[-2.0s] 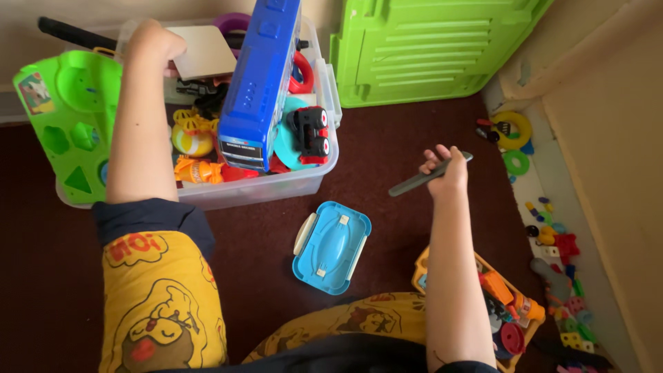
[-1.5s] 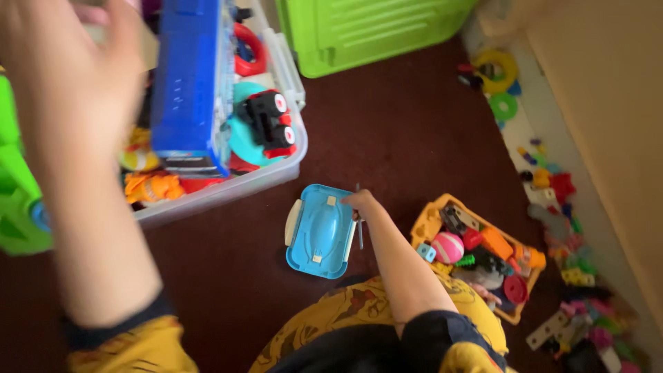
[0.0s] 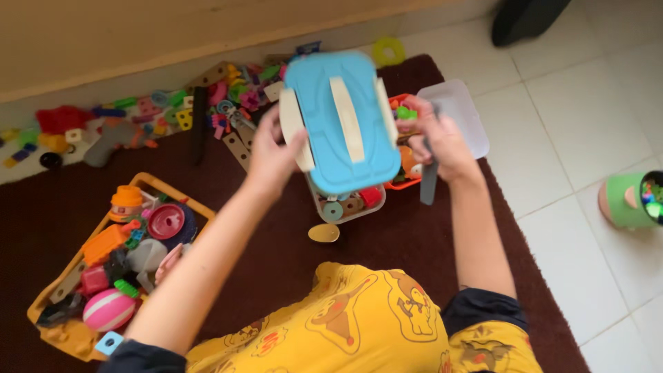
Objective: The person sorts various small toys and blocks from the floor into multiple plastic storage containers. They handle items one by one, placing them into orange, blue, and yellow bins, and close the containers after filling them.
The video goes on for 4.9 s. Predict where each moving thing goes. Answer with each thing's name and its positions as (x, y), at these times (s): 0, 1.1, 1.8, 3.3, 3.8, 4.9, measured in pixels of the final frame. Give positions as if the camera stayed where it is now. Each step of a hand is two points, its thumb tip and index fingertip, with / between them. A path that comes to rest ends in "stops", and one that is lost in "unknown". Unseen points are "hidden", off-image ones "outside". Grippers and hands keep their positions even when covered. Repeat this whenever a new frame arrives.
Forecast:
grey comb: (430, 161) (440, 190) (385, 205) (377, 209) (376, 212) (376, 183)
blue lid with white handle: (342, 121) (405, 126) (326, 173) (318, 183) (318, 187) (317, 192)
small clear container of toys: (349, 199) (332, 176) hidden hidden hidden hidden
left hand: (303, 130)/(288, 106) (310, 190)/(303, 164) (284, 173)/(284, 169) (278, 188)/(283, 185) (279, 194)/(287, 195) (281, 193)/(282, 196)
right hand: (415, 110)/(406, 105) (437, 146)/(433, 149) (365, 172)/(369, 179) (356, 180)/(362, 178) (355, 184)/(361, 180) (367, 175)/(359, 179)

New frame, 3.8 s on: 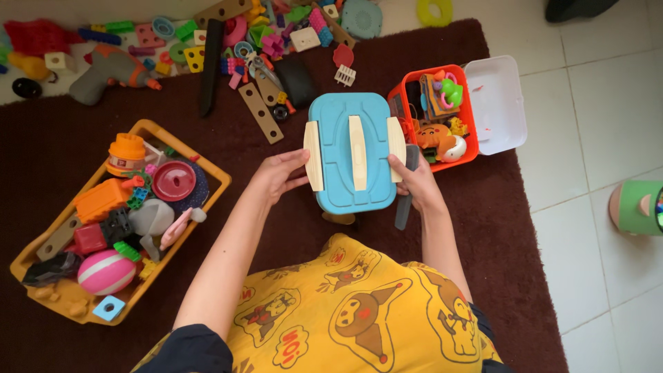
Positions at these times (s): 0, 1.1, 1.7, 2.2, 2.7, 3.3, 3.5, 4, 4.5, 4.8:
grey comb: (406, 189) (406, 159) (399, 157) (398, 155) (399, 168) (588, 251) (581, 275) (527, 265) (549, 155) (323, 97)
blue lid with white handle: (353, 152) (352, 157) (350, 157) (349, 156) (355, 160) (554, 216) (547, 247) (499, 244) (486, 222) (486, 222)
small clear container of toys: hidden hidden hidden hidden (350, 177) (524, 222) (490, 220) (454, 222) (418, 236) (418, 236)
left hand: (306, 152)/(312, 154) (313, 151)/(311, 155) (315, 148)/(313, 156) (315, 148)/(314, 156) (347, 161)/(323, 155) (531, 224)/(500, 158) (523, 253)/(497, 197) (471, 255)/(457, 214) (214, 166)/(207, 161) (67, 246)/(34, 241)
right hand: (390, 156)/(395, 153) (400, 149)/(389, 151) (393, 146)/(376, 153) (392, 146)/(376, 152) (377, 161)/(381, 152) (560, 230)/(560, 217) (558, 259)/(555, 249) (514, 252)/(511, 246) (513, 159)/(522, 138) (315, 117)/(322, 97)

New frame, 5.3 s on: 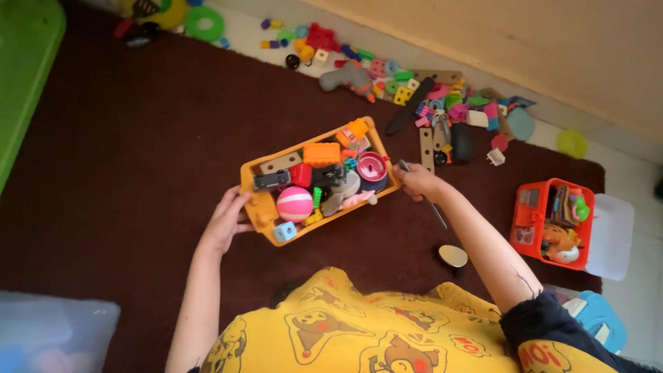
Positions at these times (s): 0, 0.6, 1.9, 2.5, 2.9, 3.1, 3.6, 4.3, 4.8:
grey comb: (427, 199) (308, 215) (410, 152) (426, 128) (516, 177) (512, 196) (575, 175) stops
yellow bin of toys: (319, 180) (268, 191) (135, 180) stops
orange box with white lid: (554, 223) (554, 223) (554, 223) (554, 223) (554, 223) (554, 223) (527, 218) (510, 221) (506, 213)
black rectangular case: (461, 143) (461, 143) (461, 143) (461, 143) (461, 143) (461, 143) (456, 148) (454, 163) (450, 166)
left hand: (247, 195)/(248, 188) (193, 228)/(191, 215) (95, 154)/(55, 126) (357, 106)/(360, 93) (401, 133)/(412, 123) (426, 144)/(441, 138) (439, 142)/(462, 129) (433, 165)/(466, 161) (428, 168)/(460, 156)
right hand: (395, 170)/(396, 179) (340, 168)/(340, 170) (388, 121)/(380, 120) (384, 123)/(372, 131) (453, 173)/(438, 191) (448, 196)/(441, 215) (496, 203)/(508, 207) (481, 216)/(483, 214) (471, 201)/(478, 206)

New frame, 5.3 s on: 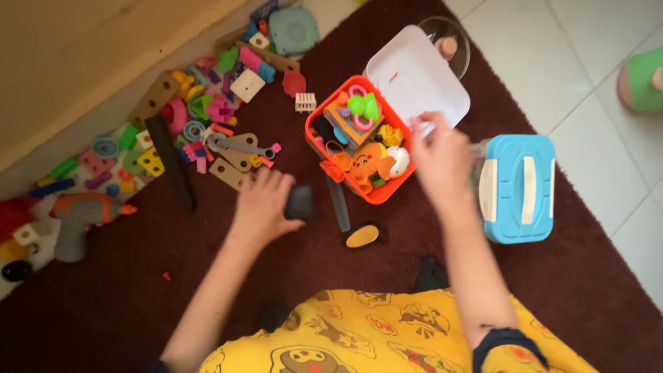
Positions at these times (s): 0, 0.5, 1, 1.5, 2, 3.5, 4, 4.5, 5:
black rectangular case: (296, 203) (306, 240) stops
brown strip with holes: (230, 175) (230, 175) (244, 190) (235, 207) (277, 190) (298, 174) (340, 190) (319, 182) (324, 183)
brown triangle with holes: (241, 150) (241, 150) (245, 166) (238, 184) (289, 168) (321, 151) (370, 172) (374, 174) (365, 174)
grey toy wrench: (245, 147) (245, 147) (244, 148) (237, 176) (294, 149) (357, 165) (348, 161) (339, 158) (339, 158)
left hand: (297, 224)/(288, 183) (287, 205)/(270, 193) (249, 193)/(220, 183) (235, 191)/(227, 187) (289, 174)/(276, 164) (309, 155)/(299, 148) (353, 173)/(345, 163) (316, 164)/(322, 157) (323, 166)/(323, 155)
right hand: (408, 122)/(415, 123) (290, 157)/(285, 147) (247, 169)/(254, 145) (243, 193)/(245, 164) (309, 166)/(304, 145) (366, 176)/(366, 165) (388, 173)/(384, 164) (388, 169)/(384, 156) (377, 171)/(384, 162)

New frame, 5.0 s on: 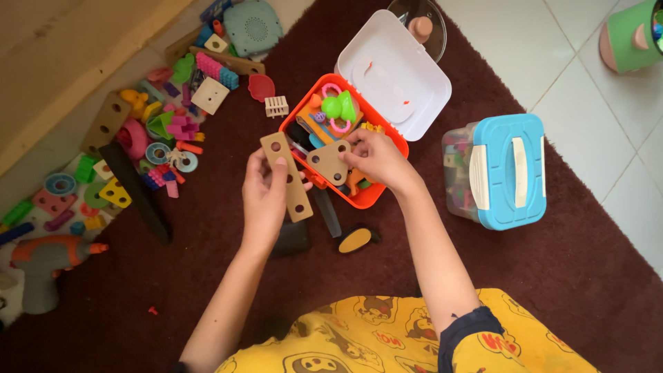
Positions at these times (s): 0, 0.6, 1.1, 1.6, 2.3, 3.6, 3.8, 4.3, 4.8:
brown strip with holes: (287, 176) (320, 154) (306, 152) (301, 152) stops
long flat black piece: (136, 192) (136, 192) (122, 176) (128, 189) (240, 216) stops
handful of small wheels and blocks: (170, 162) (170, 162) (170, 162) (170, 162) (170, 162) (162, 149) (152, 151) (342, 134) (338, 128)
left hand: (282, 159)/(281, 148) (301, 161)/(291, 145) (152, 191)/(99, 185) (151, 205)/(116, 198) (203, 184)/(151, 164) (175, 156)/(160, 138) (168, 146)/(146, 122) (354, 131)/(356, 116) (349, 124)/(351, 117)
right hand: (342, 156)/(348, 146) (327, 163)/(327, 138) (322, 160)/(318, 140) (316, 158)/(317, 137) (266, 192)/(257, 175) (316, 173)/(312, 160) (365, 148)/(363, 134) (436, 131)/(434, 121) (444, 133)/(441, 123)

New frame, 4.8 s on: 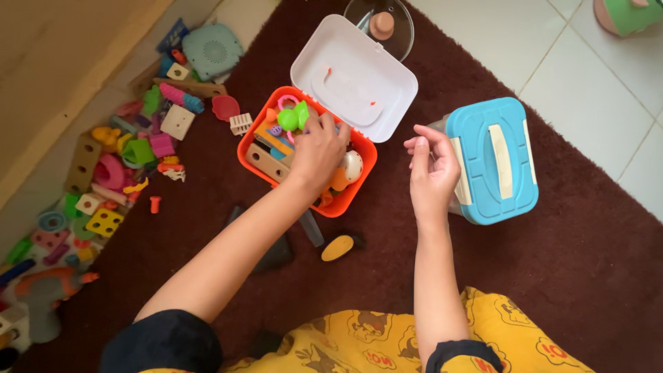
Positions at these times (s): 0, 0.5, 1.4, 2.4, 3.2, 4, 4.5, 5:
handful of small wheels and blocks: (326, 140) (335, 138) (361, 123) stops
orange toy screw: (154, 204) (154, 204) hidden (202, 222) (171, 276) (132, 282) (138, 270) (146, 266)
grey and orange toy drill: (46, 295) (46, 295) (46, 295) (95, 262) (236, 241) stops
tiny red screw: (146, 331) (146, 331) (146, 331) (146, 331) hidden (151, 258) (160, 246) (165, 244)
light blue toy wheel: (53, 221) (53, 221) (53, 221) (53, 221) (53, 221) (53, 221) (45, 227) (20, 246)
left hand: (328, 137)/(330, 130) (326, 138)/(329, 127) (199, 174)/(178, 161) (91, 274)/(71, 249) (171, 309)/(152, 304) (114, 232)/(80, 204) (109, 234)/(91, 206) (101, 240)/(82, 219)
right hand: (419, 139)/(416, 129) (416, 141)/(413, 131) (332, 167)/(326, 160) (234, 172)/(228, 180) (209, 219)/(203, 223) (173, 228)/(169, 238) (184, 218)/(179, 227) (187, 217)/(182, 225)

